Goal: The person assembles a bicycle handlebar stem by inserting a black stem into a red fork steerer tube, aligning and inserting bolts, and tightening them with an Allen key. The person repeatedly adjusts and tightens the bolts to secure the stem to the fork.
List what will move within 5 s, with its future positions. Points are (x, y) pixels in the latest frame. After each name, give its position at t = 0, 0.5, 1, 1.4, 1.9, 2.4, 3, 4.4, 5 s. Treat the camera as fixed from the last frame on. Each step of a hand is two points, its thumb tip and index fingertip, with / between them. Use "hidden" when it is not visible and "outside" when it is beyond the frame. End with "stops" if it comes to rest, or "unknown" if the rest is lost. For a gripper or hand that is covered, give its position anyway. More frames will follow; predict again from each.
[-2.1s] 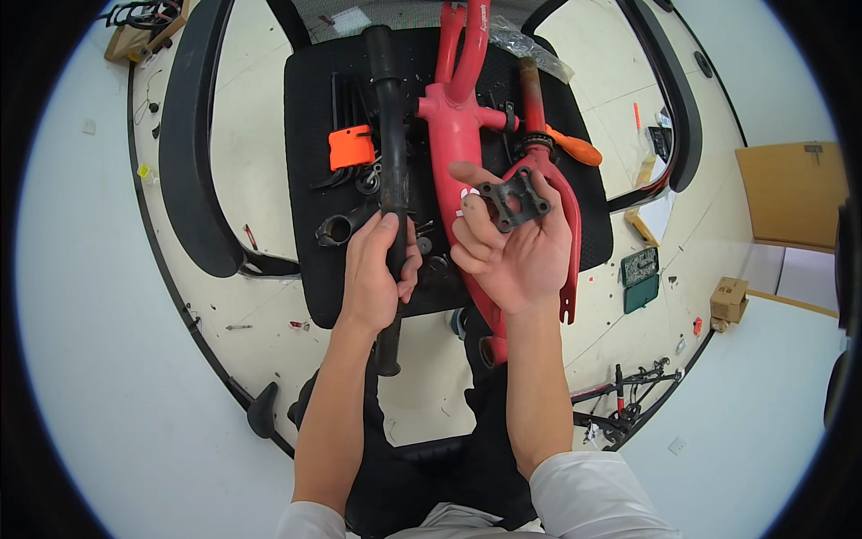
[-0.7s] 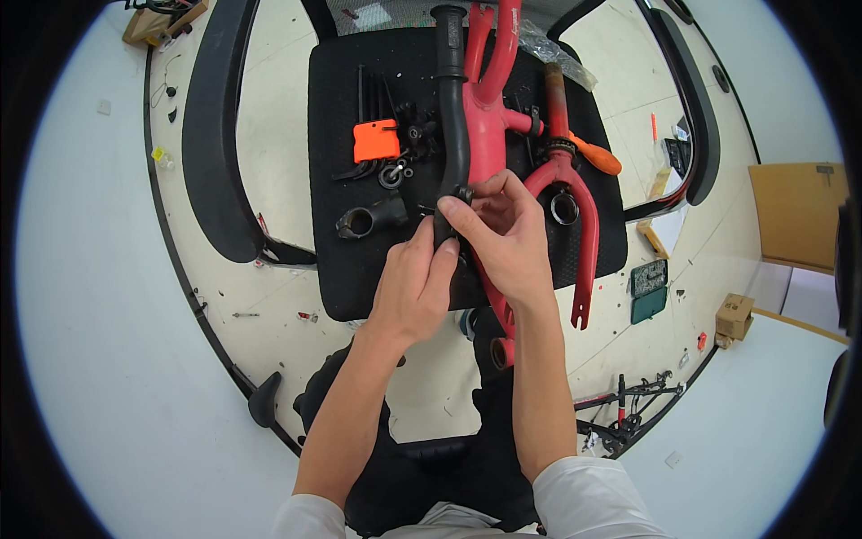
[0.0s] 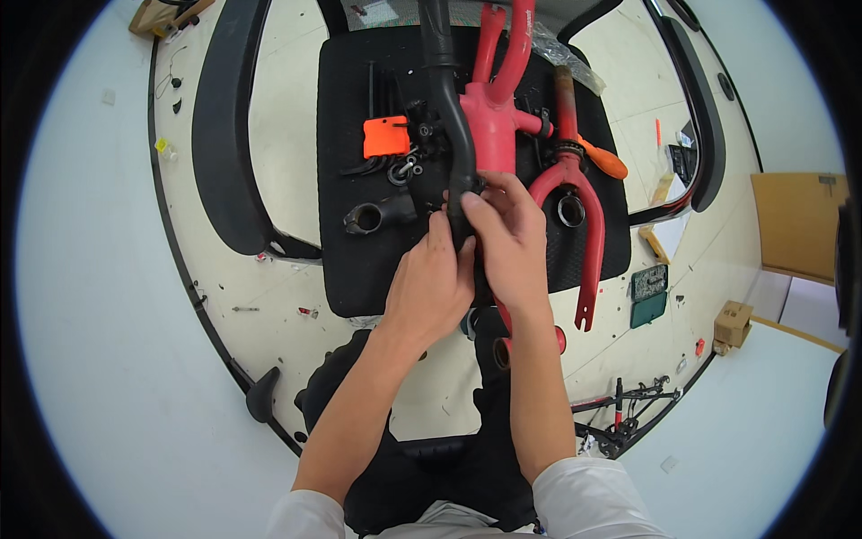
black handlebar: (461, 202) (449, 202) (465, 195) (497, 180) (478, 182) (473, 179) (464, 193) (412, 214) (407, 226)
black four-hole stem faceplate: (477, 193) (462, 192) (478, 189) (511, 178) (491, 180) (487, 177) (472, 189) (413, 214) (413, 230)
black stem body: (380, 214) (380, 214) (380, 214) (387, 214) (421, 210) (413, 203) (418, 212) hidden hidden
left hand: (464, 245)/(454, 225) (463, 240)/(446, 229) (479, 260)/(465, 213) (394, 231)/(378, 199) (427, 226)/(413, 190) (429, 218)/(414, 187) (439, 225)/(421, 193) (400, 200)/(422, 191) (421, 210)/(426, 210)
right hand: (469, 198)/(472, 177) (463, 198)/(469, 179) (454, 197)/(478, 181) (485, 186)/(502, 179) (472, 192)/(486, 178) (468, 188)/(482, 170) (480, 201)/(473, 178) (404, 230)/(422, 202) (486, 195)/(481, 184)

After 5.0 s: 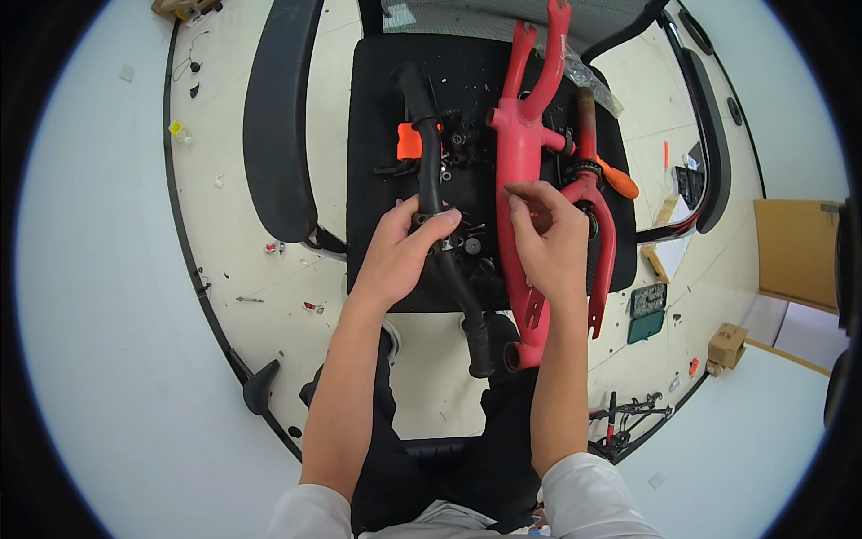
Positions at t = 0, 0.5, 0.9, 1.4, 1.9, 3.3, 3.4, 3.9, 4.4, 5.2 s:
small dark bolt: hidden hidden (476, 212) (460, 237) (452, 238) (452, 232) (454, 236) hidden hidden hidden
right hand: (510, 206)/(505, 194) (487, 231)/(482, 223) (483, 222)/(483, 212) (470, 243)/(476, 236) (460, 245)/(466, 231) (456, 243)/(472, 235) (460, 243)/(468, 224) (454, 235)/(471, 232) (456, 239)/(464, 231) (455, 242)/(466, 234)

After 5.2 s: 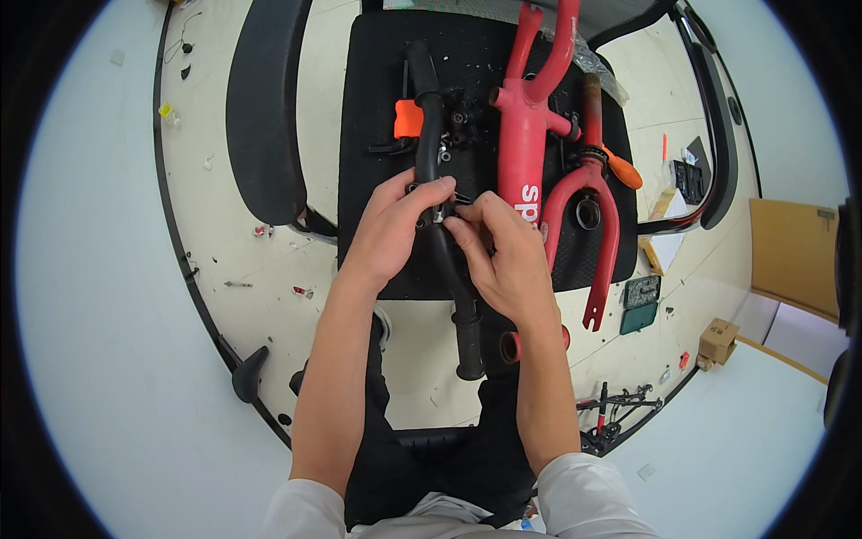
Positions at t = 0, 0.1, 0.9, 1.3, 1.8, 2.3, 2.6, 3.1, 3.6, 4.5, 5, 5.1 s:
left hand: (446, 181)/(453, 193) (447, 181)/(454, 193) (460, 214)/(457, 207) (453, 210)/(451, 202) (454, 218)/(448, 203) (451, 208)/(449, 194) (452, 204)/(451, 193) (447, 189)/(456, 188) stops
right hand: (454, 226)/(467, 218) (456, 225)/(468, 218) (478, 187)/(474, 176) (464, 205)/(457, 189) (464, 213)/(459, 196) (471, 198)/(470, 181) (470, 204)/(462, 189) (466, 197)/(462, 180) (467, 198)/(461, 184) (469, 197)/(465, 184) (474, 196)/(470, 188) (468, 195)/(471, 188)

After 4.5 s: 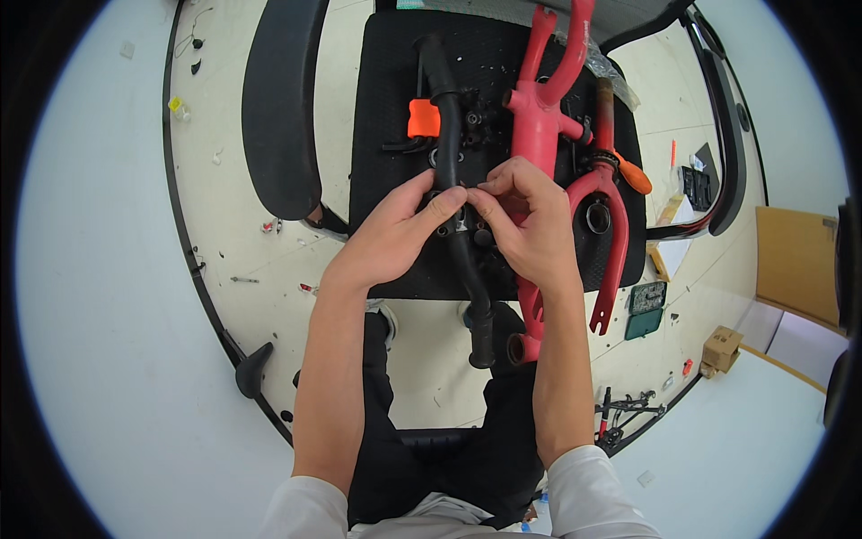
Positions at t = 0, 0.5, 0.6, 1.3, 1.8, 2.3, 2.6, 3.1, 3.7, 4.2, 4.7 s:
black handlebar: (453, 210) (455, 210) (454, 210) (455, 212) (454, 213) (460, 216) (467, 212) (465, 212) (472, 210) (473, 211) (485, 210)
black four-hole stem faceplate: (457, 216) (459, 214) (458, 214) (460, 217) (456, 213) (462, 216) (467, 215) (460, 218) (467, 215) (472, 213) (482, 212)
small dark bolt: hidden hidden hidden hidden hidden (498, 194) (451, 204) (448, 202) hidden hidden hidden
left hand: (461, 188)/(466, 191) (461, 189)/(468, 192) (461, 186)/(466, 192) (460, 188)/(468, 193) (451, 178)/(461, 185) (454, 177)/(467, 189) (463, 172)/(475, 184) (464, 174)/(475, 187) (467, 174)/(480, 184) (465, 173)/(480, 185) (455, 230)/(467, 185)
right hand: (480, 198)/(476, 185) (485, 197)/(481, 189) (479, 196)/(482, 190) (489, 213)/(491, 205) (495, 229)/(485, 216) (506, 203)/(506, 185) (466, 211)/(469, 196) (458, 207)/(467, 194) (470, 206)/(474, 191) (470, 204)/(481, 192) (486, 190)/(496, 189)

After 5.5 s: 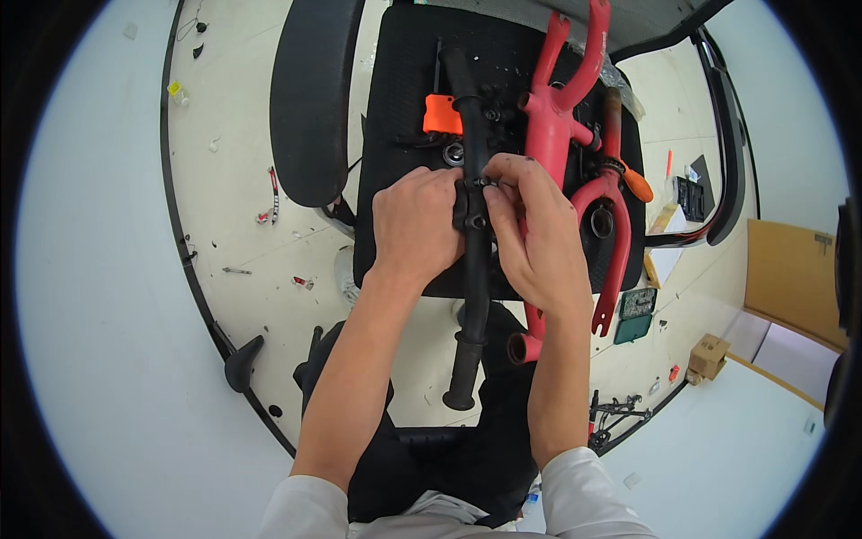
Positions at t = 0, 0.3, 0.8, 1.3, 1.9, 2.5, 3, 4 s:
black handlebar: (475, 203) (478, 211) (481, 213) (480, 213) (463, 206) (445, 195) (459, 202) (463, 196)
black four-hole stem faceplate: (477, 203) (480, 212) (482, 215) (481, 215) (467, 206) (452, 194) (463, 200) (465, 191)
black stem body: (459, 205) (463, 212) (464, 215) (464, 215) (441, 204) (423, 196) (439, 203) (445, 200)
small dark bolt: hidden hidden hidden hidden (493, 230) (476, 219) hidden hidden
small dark bolt: hidden hidden hidden hidden (495, 191) (477, 179) (488, 191) (485, 179)
small dark bolt: (483, 181) hidden hidden hidden (461, 180) (440, 169) (461, 179) (465, 175)
left hand: (456, 206)/(456, 179) (458, 211)/(458, 183) (461, 215)/(461, 194) (459, 213)/(461, 190) (456, 210)/(452, 189) (440, 210)/(439, 189) (464, 212)/(449, 190) (449, 200)/(443, 186)
right hand: (487, 190)/(491, 171) (486, 192)/(492, 178) (488, 192)/(495, 185) (483, 193)/(493, 186) (544, 174)/(547, 184) (522, 191)/(520, 172) (489, 231)/(490, 208) (467, 219)/(478, 202)

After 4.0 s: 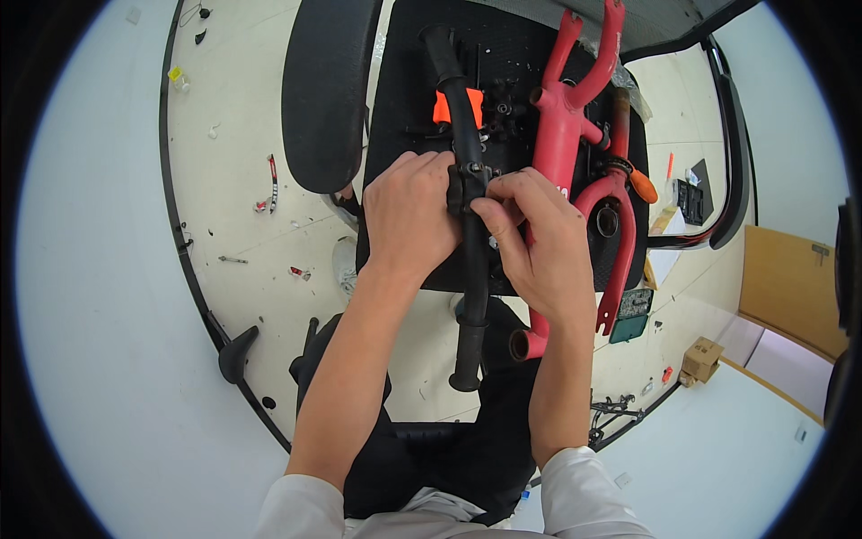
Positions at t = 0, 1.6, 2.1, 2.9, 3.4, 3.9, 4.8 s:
black handlebar: (473, 189) (477, 196) (437, 192) (398, 172) (442, 183) (440, 186) (459, 182)
black four-hole stem faceplate: (475, 183) (480, 191) (436, 182) (398, 172) (445, 184) (442, 187) (463, 181)
black stem body: (454, 191) (459, 198) (420, 191) (378, 172) (420, 179) (418, 180) (436, 177)
small dark bolt: hidden hidden hidden (416, 197) (466, 211) (463, 211) (486, 207)
small dark bolt: (496, 172) hidden hidden (428, 151) (474, 167) (472, 171) (491, 166)
small dark bolt: (475, 167) (480, 174) (437, 171) (380, 141) (426, 154) (426, 156) (449, 153)
small dark bolt: (477, 199) (484, 213) (436, 202) (367, 188) (416, 199) (417, 198) (443, 195)
red bicycle fork: (617, 178) (617, 178) (617, 178) (617, 178) (618, 166) (638, 176) (643, 168)
left hand: (458, 192)/(453, 177) (460, 199)/(461, 181) (430, 197)/(432, 179) (453, 173)/(427, 190) (477, 187)/(460, 180) (475, 189)/(447, 188) (482, 187)/(460, 184)
right hand: (479, 211)/(491, 194) (479, 223)/(496, 211) (450, 219)/(465, 206) (530, 180)/(540, 164) (582, 163)/(583, 160) (604, 192)/(615, 167) (603, 161)/(607, 146)

